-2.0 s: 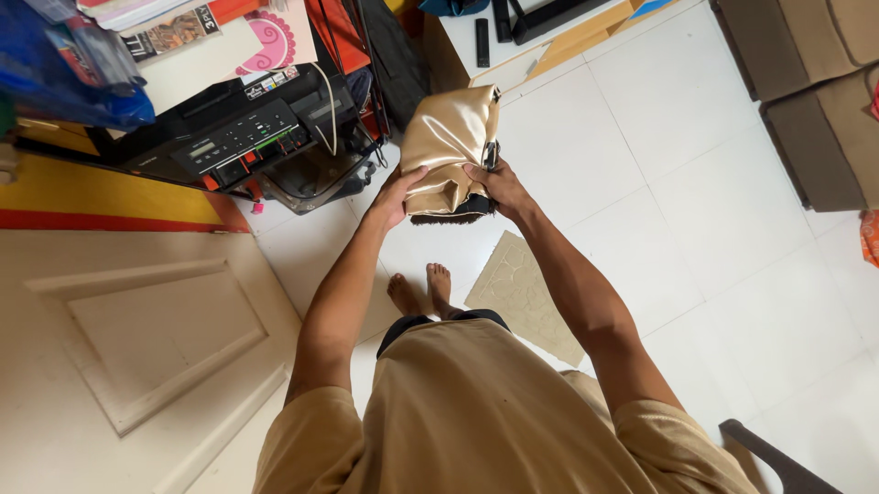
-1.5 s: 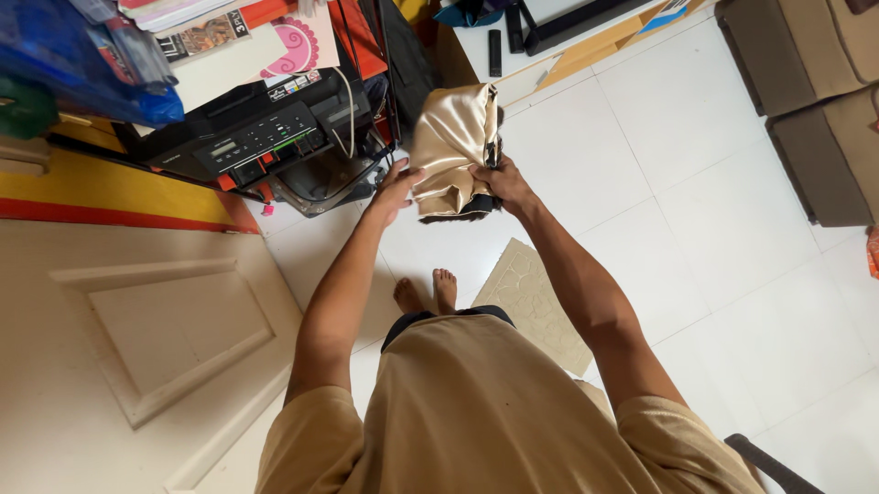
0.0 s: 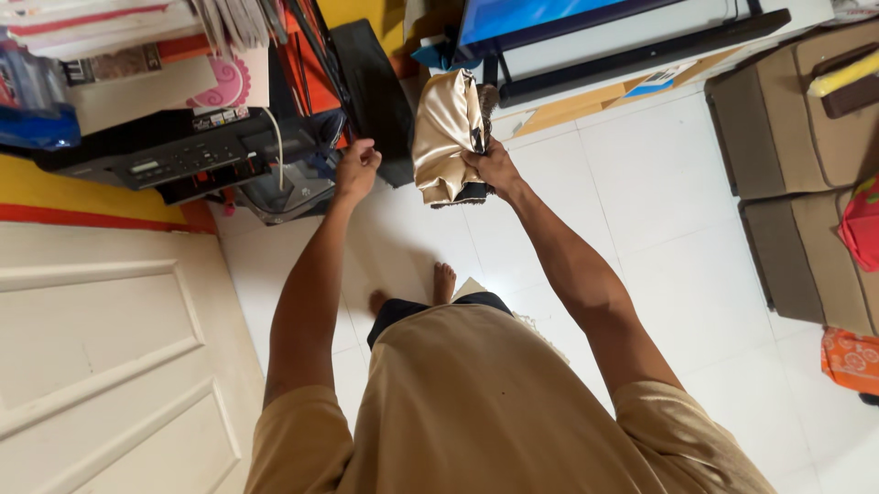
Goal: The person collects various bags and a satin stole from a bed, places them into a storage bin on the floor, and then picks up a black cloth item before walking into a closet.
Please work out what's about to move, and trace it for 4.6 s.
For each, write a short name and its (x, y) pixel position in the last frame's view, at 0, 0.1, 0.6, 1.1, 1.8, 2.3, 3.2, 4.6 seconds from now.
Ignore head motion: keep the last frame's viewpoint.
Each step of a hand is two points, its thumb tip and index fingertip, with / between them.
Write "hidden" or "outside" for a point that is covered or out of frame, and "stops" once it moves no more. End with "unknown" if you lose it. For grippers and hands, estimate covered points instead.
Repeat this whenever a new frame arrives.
gold satin bag with dark fringe: (450, 139) (454, 136) (461, 144) (453, 138) (433, 151) (422, 173) (348, 235) (361, 220)
left hand: (378, 153)/(370, 140) (384, 154)/(377, 142) (374, 162)/(368, 153) (375, 160)/(369, 152) (363, 181)/(358, 173) (367, 199)/(364, 194) (273, 248)/(270, 241) (275, 206)/(267, 203)
right hand: (463, 154)/(465, 146) (465, 152)/(467, 143) (469, 157)/(469, 151) (460, 149)/(461, 143) (443, 160)/(441, 153) (435, 178)/(434, 172) (356, 246)/(359, 242) (374, 229)/(376, 223)

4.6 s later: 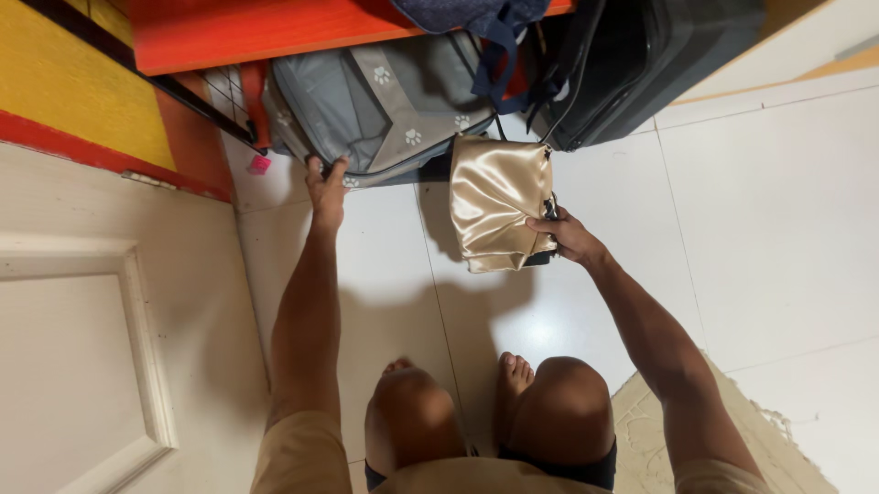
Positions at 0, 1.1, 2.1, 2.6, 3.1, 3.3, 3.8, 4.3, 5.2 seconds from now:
gold satin bag with dark fringe: (501, 203) (510, 202) (489, 190) (464, 192) (421, 141) (325, 114) outside (274, 9) (274, 9)
grey paw-print pet carrier: (378, 110) (359, 89) (358, 126) (363, 100) (342, 102) (347, 104) (360, 111) (370, 114) (374, 101)
left hand: (342, 160)/(326, 156) (277, 128)/(280, 116) (460, 251)/(471, 253) (326, 155)/(286, 171) (335, 147)/(294, 158) (306, 148)/(293, 146) (322, 147)/(305, 144) (332, 141)/(315, 156) (269, 83)/(274, 114)
right hand: (531, 221)/(527, 211) (530, 219)/(527, 209) (513, 206)/(512, 205) (497, 205)/(494, 195) (469, 152)/(474, 146) (398, 125)/(393, 87) outside (386, 121)/(394, 97) (425, 97)/(419, 99)

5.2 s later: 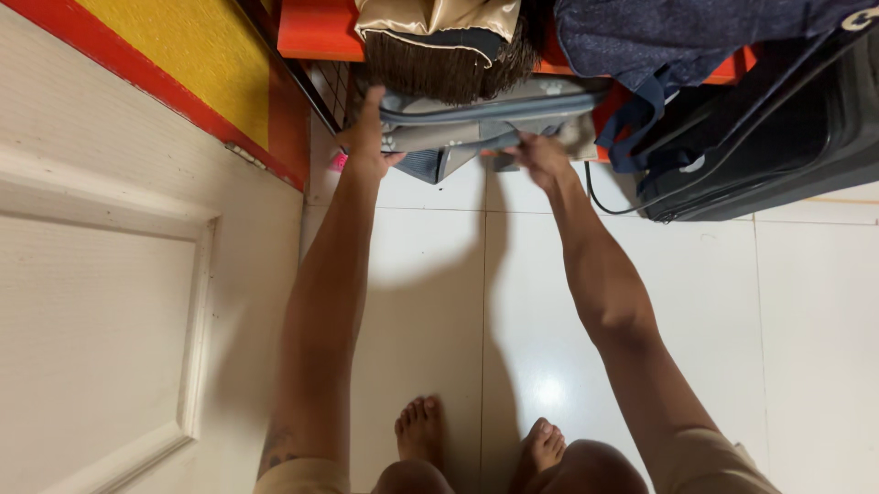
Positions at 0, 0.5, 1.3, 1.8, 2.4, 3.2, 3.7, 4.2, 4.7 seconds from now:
left hand: (381, 87)/(371, 116) (403, 136)/(380, 156) (842, 349)/(848, 234) unknown
right hand: (519, 133)/(511, 134) (546, 164)/(533, 159) outside unknown

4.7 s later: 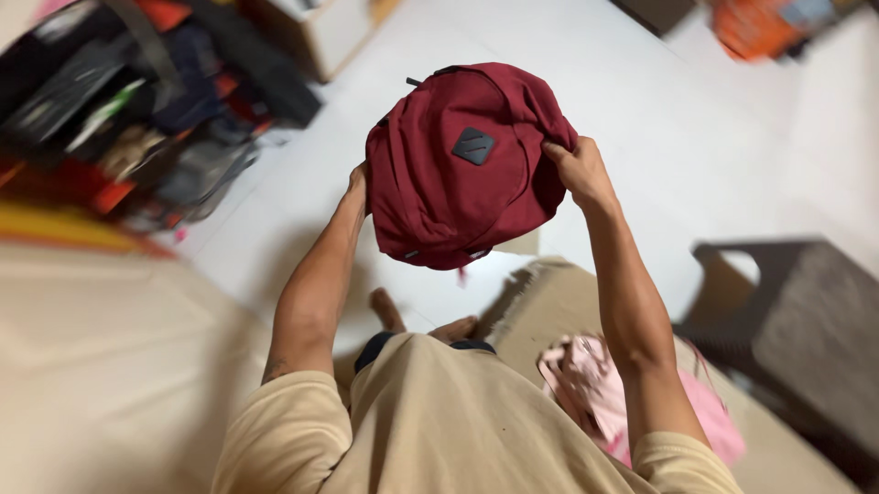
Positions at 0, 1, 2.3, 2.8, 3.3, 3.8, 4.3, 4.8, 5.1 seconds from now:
maroon backpack: (467, 162) (195, 207) (124, 184) (111, 173) (119, 176) (107, 173) stops
left hand: (381, 148)/(392, 159) (160, 252)/(185, 252) (51, 183)/(56, 179) (58, 168)/(52, 172) (106, 175)/(101, 180) (100, 175)/(96, 176) (168, 207)/(145, 198) (119, 196)/(119, 193) (131, 192)/(114, 190)
right hand: (546, 144)/(544, 151) (263, 169)/(250, 154) (153, 106)/(144, 108) (132, 85)/(125, 85) (138, 80)/(135, 79) (160, 112)/(159, 107) (143, 194)/(146, 200) (152, 208)/(138, 199) (148, 208)/(127, 190)

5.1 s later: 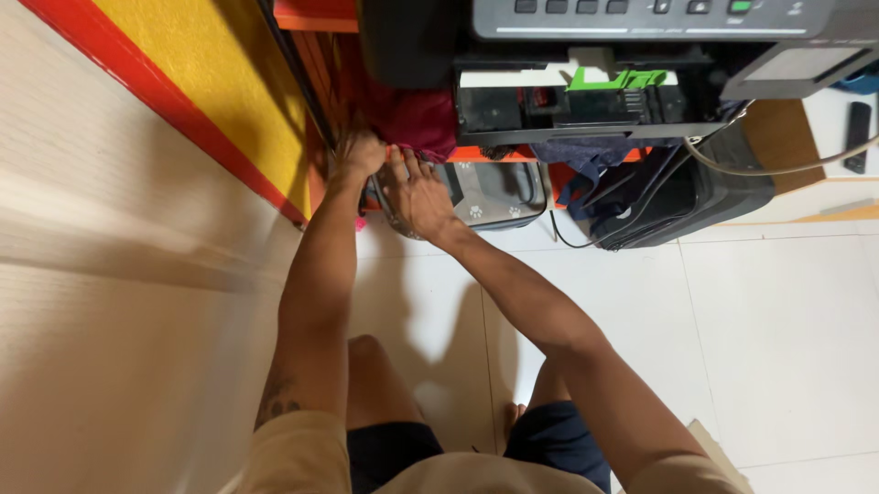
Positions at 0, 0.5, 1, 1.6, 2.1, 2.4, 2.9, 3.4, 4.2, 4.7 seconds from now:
maroon backpack: (415, 121) (397, 114) (421, 123) (473, 143) stops
left hand: (383, 142)/(369, 120) (370, 161)/(355, 137) (540, 237)/(524, 190) outside unknown
right hand: (390, 191)/(396, 148) (410, 188)/(410, 151) (579, 245)/(585, 194) outside outside outside outside outside unknown

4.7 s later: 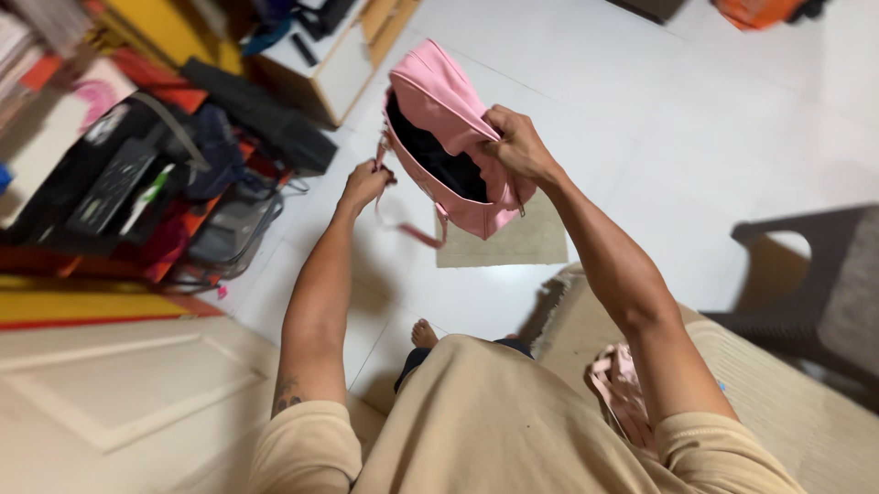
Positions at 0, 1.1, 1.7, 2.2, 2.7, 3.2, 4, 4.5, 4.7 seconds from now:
pink handbag with two straps: (450, 137) (341, 166) (300, 201) (340, 212) (338, 217) (329, 212) (234, 231) (173, 226) (150, 209)
left hand: (389, 174)/(389, 173) (321, 168)/(313, 153) (289, 199)/(274, 189) (285, 196)/(293, 196) (296, 196)/(287, 193) (299, 154)/(309, 132) (182, 152)/(188, 143) (141, 191)/(129, 182) (138, 185)/(131, 162)
right hand: (483, 152)/(482, 140) (421, 176)/(419, 185) (306, 41)/(292, 50) (312, 168)/(308, 174) (318, 196)/(331, 183) (335, 188)/(320, 166) (259, 225)/(220, 167) (166, 202)/(171, 204) (170, 209)/(156, 189)

